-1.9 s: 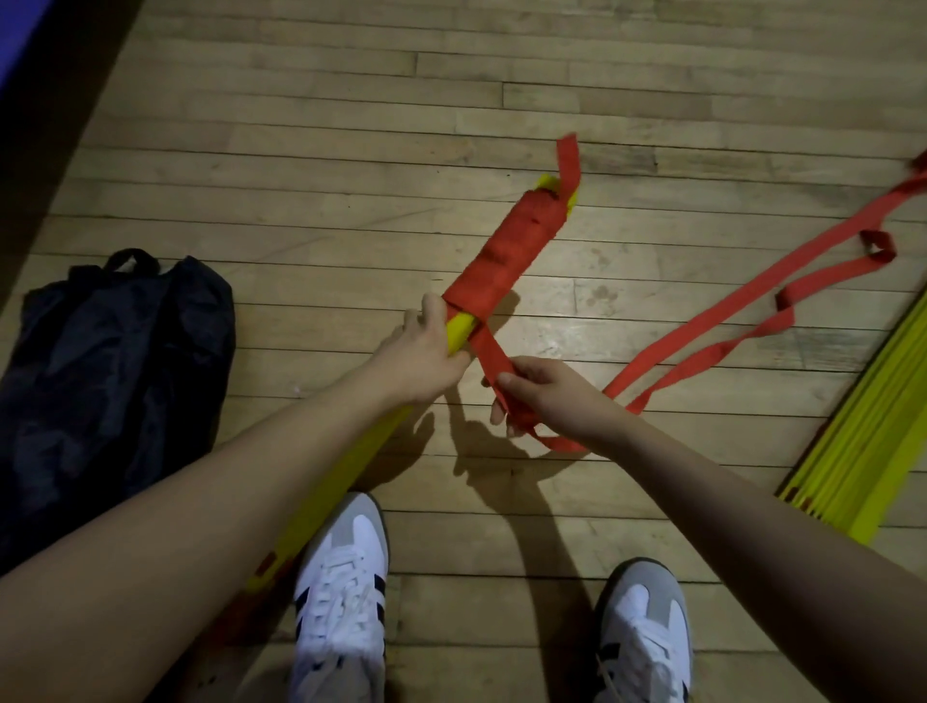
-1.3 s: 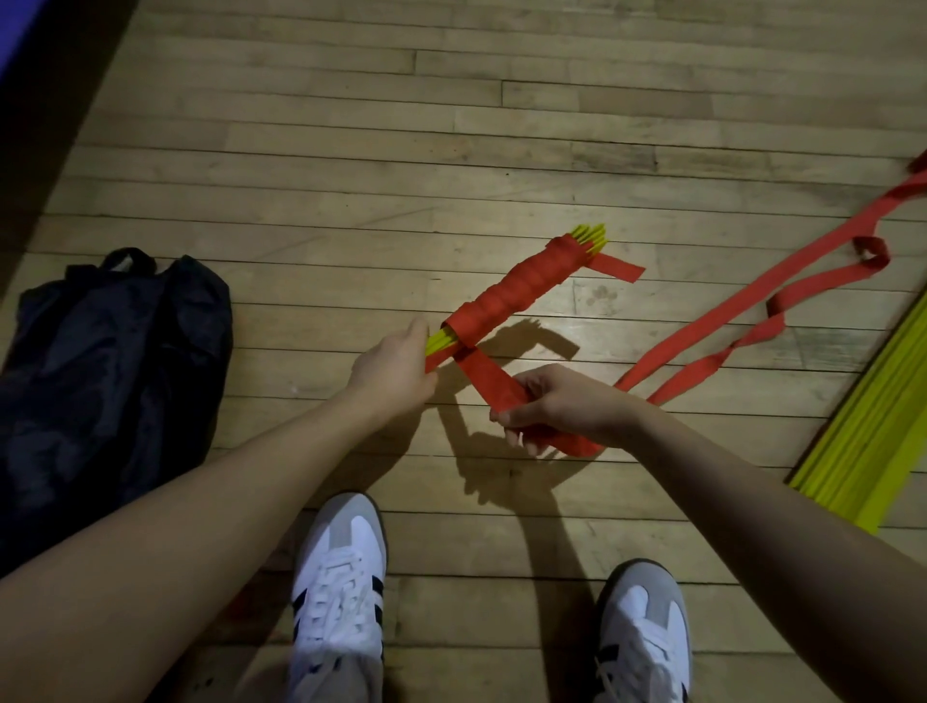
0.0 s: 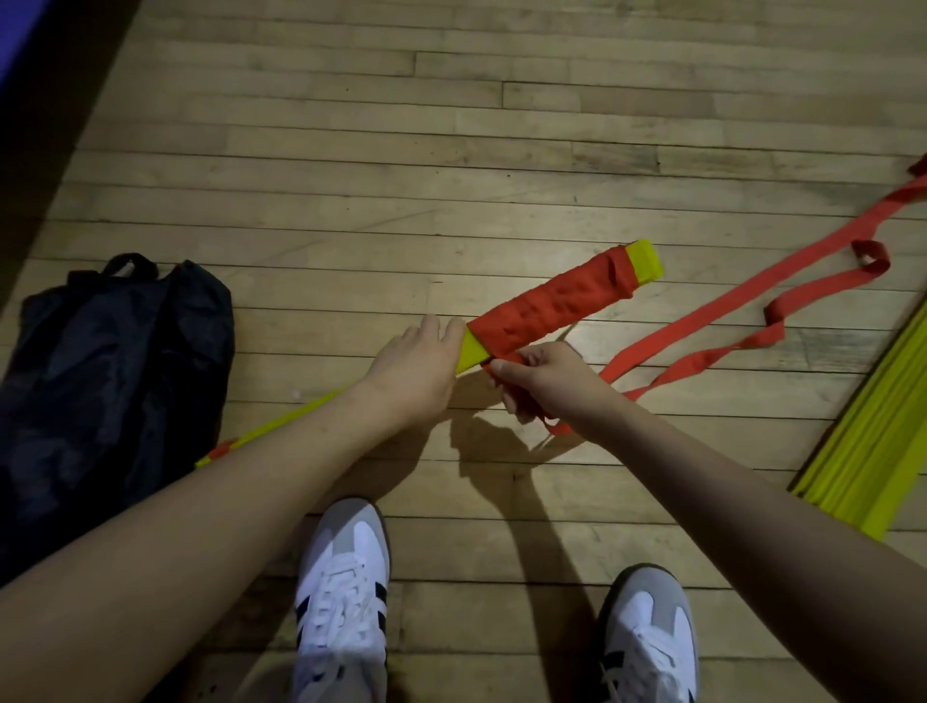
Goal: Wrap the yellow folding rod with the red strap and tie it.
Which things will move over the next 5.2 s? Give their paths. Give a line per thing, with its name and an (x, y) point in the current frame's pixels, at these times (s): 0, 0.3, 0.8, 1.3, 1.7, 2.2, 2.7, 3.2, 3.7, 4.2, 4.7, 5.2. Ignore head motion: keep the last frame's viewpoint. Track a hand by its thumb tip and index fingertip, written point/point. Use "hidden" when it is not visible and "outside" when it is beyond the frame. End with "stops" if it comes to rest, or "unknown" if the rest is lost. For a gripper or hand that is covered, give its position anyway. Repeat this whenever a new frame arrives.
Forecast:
yellow folding rod bundle: (469, 351) (462, 347) (453, 329) (460, 340) (453, 341) (456, 363) (462, 369) (457, 351) (474, 344) (477, 302) (494, 338) (489, 323)
red strap: (510, 362) (508, 363) (503, 372) (507, 356) (491, 364) (510, 370) (514, 364) (507, 372) (515, 360) (514, 326) (527, 364) (528, 353)
left hand: (452, 373)/(457, 319) (455, 366)/(451, 327) (460, 347)/(427, 304) (460, 370)/(449, 325) (442, 364)/(433, 317) (472, 387)/(441, 350) (466, 389)/(442, 349) (450, 368)/(443, 335) (470, 362)/(462, 300) (455, 319)/(461, 306) (480, 351)/(481, 309) (470, 350)/(480, 309)
right hand: (492, 362)/(493, 385) (493, 388)/(488, 384) (507, 423)/(498, 405) (498, 368)/(500, 378) (482, 371)/(486, 387) (496, 390)/(498, 390) (492, 376)/(507, 388) (496, 384)/(495, 386) (510, 379)/(512, 376) (507, 357)/(513, 349) (525, 399)/(525, 389) (522, 387)/(523, 380)

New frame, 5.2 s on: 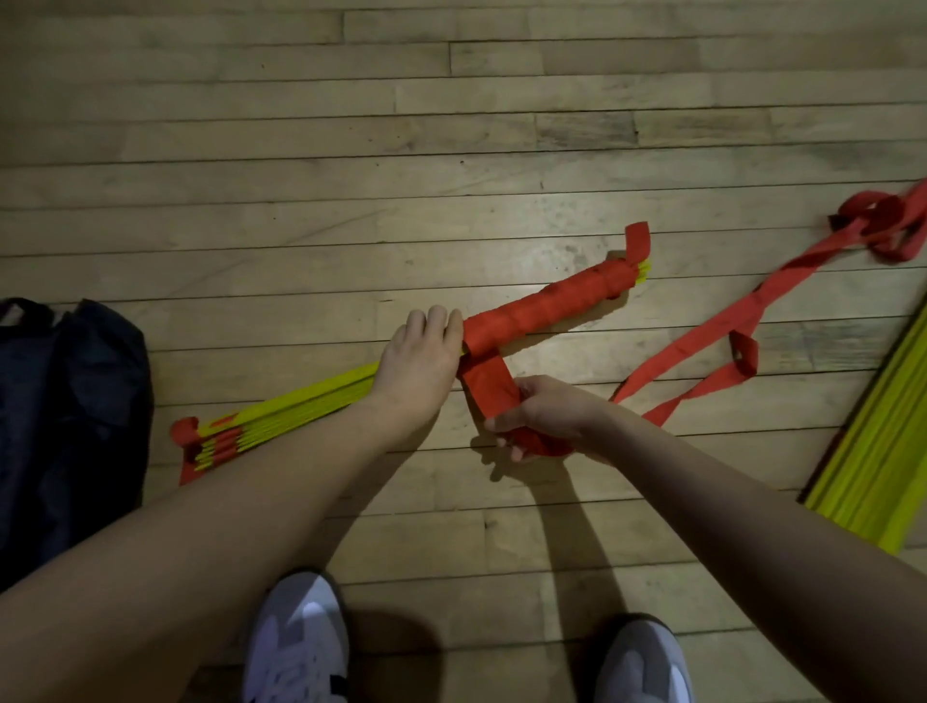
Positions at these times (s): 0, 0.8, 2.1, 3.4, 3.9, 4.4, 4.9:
yellow folding rod bundle: (449, 345) (439, 356) (451, 353) (444, 365) (424, 335) (436, 355) (438, 340)
red strap: (492, 386) (490, 397) (497, 374) (503, 390) (498, 392) (494, 392) (494, 367)
left hand: (429, 378)/(437, 330) (429, 371)/(438, 341) (440, 388)/(432, 337) (437, 384)/(439, 341) (402, 354)/(403, 328) (423, 378)/(407, 341) (424, 359)/(411, 325)
right hand: (487, 427)/(489, 418) (498, 439)/(489, 422) (497, 381)/(494, 389) (490, 419)/(494, 418) (507, 443)/(490, 429) (489, 415)/(488, 437) (491, 384)/(485, 403)

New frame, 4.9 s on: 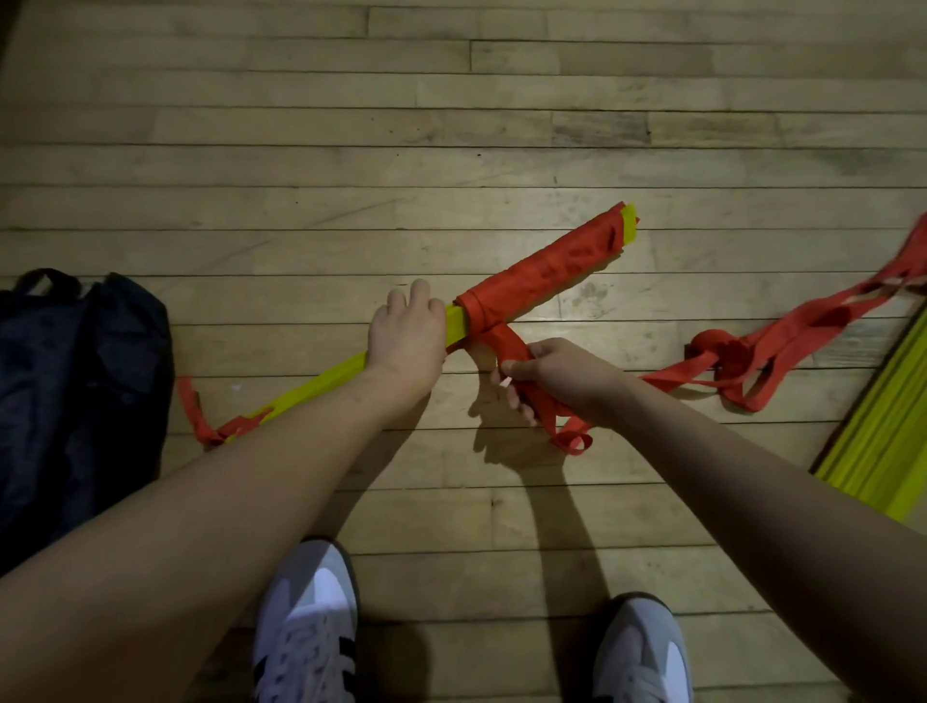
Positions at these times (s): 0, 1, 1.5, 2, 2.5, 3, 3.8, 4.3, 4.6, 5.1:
yellow folding rod bundle: (452, 323) (445, 320) (474, 365) (459, 322) (483, 362) (458, 333) (468, 348) (456, 327) (466, 365) (443, 325)
red strap: (507, 348) (502, 371) (516, 398) (507, 362) (510, 387) (505, 367) (508, 368) (489, 373) (517, 394) (496, 390)
left hand: (437, 341)/(426, 308) (432, 340)/(419, 292) (445, 422)/(461, 381) (432, 341)/(431, 303) (458, 378)/(472, 316) (442, 351)/(439, 303) (457, 362)/(441, 328) (434, 332)/(426, 303) (433, 427)/(436, 390) (420, 353)/(416, 288)
right hand: (504, 364)/(497, 382) (495, 413)/(496, 408) (509, 424)/(506, 421) (509, 388)/(501, 397) (508, 396)/(505, 412) (492, 398)/(508, 404) (508, 379)/(503, 401) (489, 414)/(484, 409) (503, 407)/(491, 406) (498, 432)/(486, 428)

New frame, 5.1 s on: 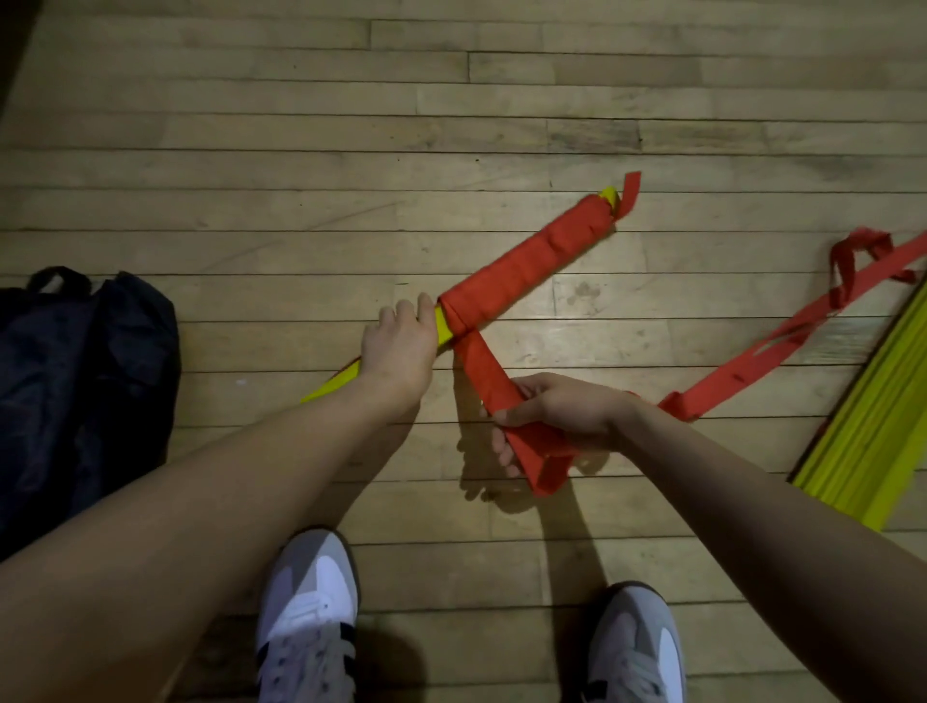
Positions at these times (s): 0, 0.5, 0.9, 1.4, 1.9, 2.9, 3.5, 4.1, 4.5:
yellow folding rod bundle: (442, 322) (465, 366) (461, 351) (439, 318) (460, 352) (466, 377) (475, 349) (469, 376) (430, 370)
red strap: (492, 381) (505, 387) (494, 373) (491, 351) (506, 386) (507, 389) (502, 366) (503, 358) (474, 403)
left hand: (419, 348)/(416, 286) (446, 412)/(451, 379) (436, 378)/(434, 329) (411, 319)/(413, 294) (427, 380)/(436, 316) (453, 404)/(439, 365) (440, 377)/(438, 331) (475, 405)/(438, 348) (441, 402)/(398, 357)
right hand: (494, 422)/(483, 418) (496, 395)/(499, 410) (498, 381)/(498, 398) (483, 379)/(480, 375) (499, 421)/(488, 410) (506, 399)/(490, 409) (496, 371)/(489, 401) (485, 372)/(491, 419) (470, 424)/(463, 420)

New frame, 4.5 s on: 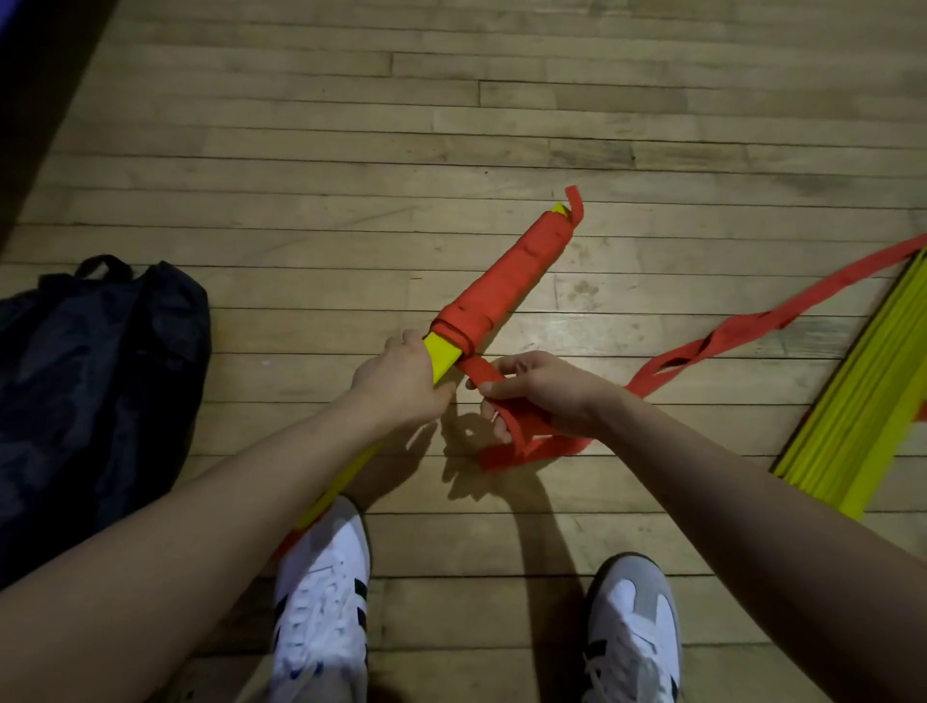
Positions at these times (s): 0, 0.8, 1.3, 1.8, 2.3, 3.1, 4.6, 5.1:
yellow folding rod bundle: (443, 349) (455, 341) (470, 315) (485, 334) (475, 315) (472, 309) (472, 290) (489, 339)
red strap: (484, 373) (492, 368) (501, 337) (506, 346) (504, 355) (499, 361) (489, 331) (497, 372)
left hand: (453, 377)/(414, 338) (448, 362)/(436, 314) (469, 342)/(442, 299) (459, 383)/(453, 345) (441, 344)/(438, 295) (439, 334)/(435, 276) (424, 307)/(441, 271) (456, 376)/(476, 323)
right hand: (480, 392)/(474, 389) (490, 389)/(477, 382) (492, 349)/(492, 358) (489, 361)/(487, 370) (503, 389)/(491, 375) (503, 412)/(487, 382) (492, 355)/(492, 360) (492, 395)/(489, 395)

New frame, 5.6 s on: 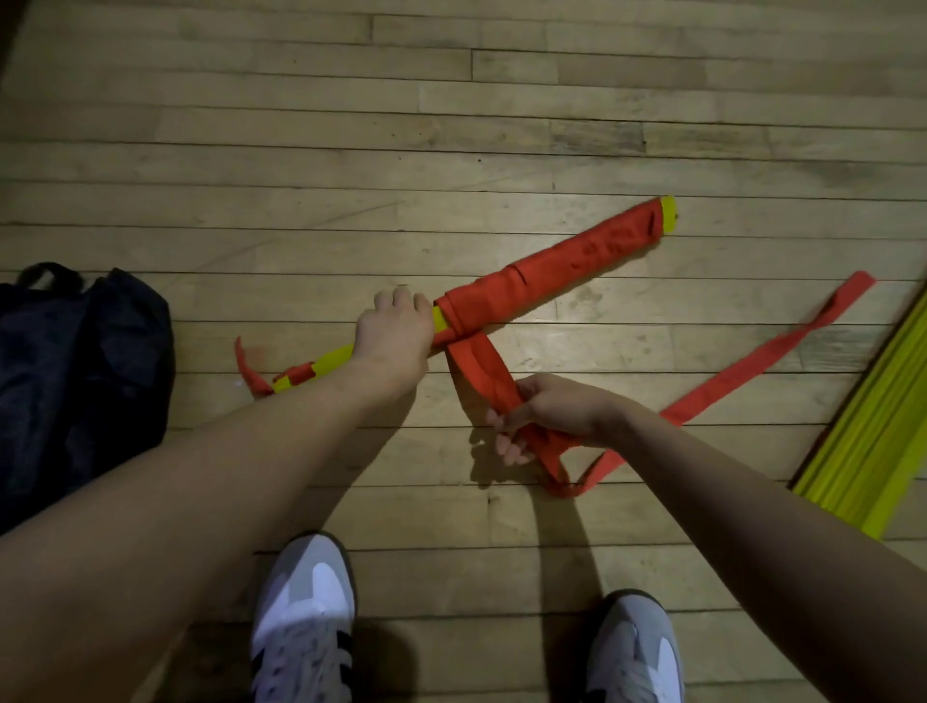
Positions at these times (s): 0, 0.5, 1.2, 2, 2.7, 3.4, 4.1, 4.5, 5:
yellow folding rod bundle: (463, 312) (475, 328) (494, 344) (489, 325) (507, 352) (510, 353) (508, 361) (505, 361) (479, 323)
red strap: (487, 371) (497, 379) (496, 392) (480, 364) (498, 363) (506, 354) (547, 347) (552, 345) (507, 313)
left hand: (416, 339)/(409, 290) (450, 383)/(452, 321) (456, 386)/(449, 340) (439, 350)/(428, 289) (439, 375)/(433, 347) (432, 375)/(447, 349) (447, 387)/(494, 315) (452, 396)/(461, 344) (413, 360)/(420, 327)
right hand: (498, 431)/(493, 426) (504, 360)/(486, 405) (488, 416)/(485, 422) (477, 378)/(474, 401) (495, 387)/(489, 414) (497, 375)/(490, 396) (488, 383)/(491, 379) (479, 377)/(493, 371) (484, 390)/(490, 407)

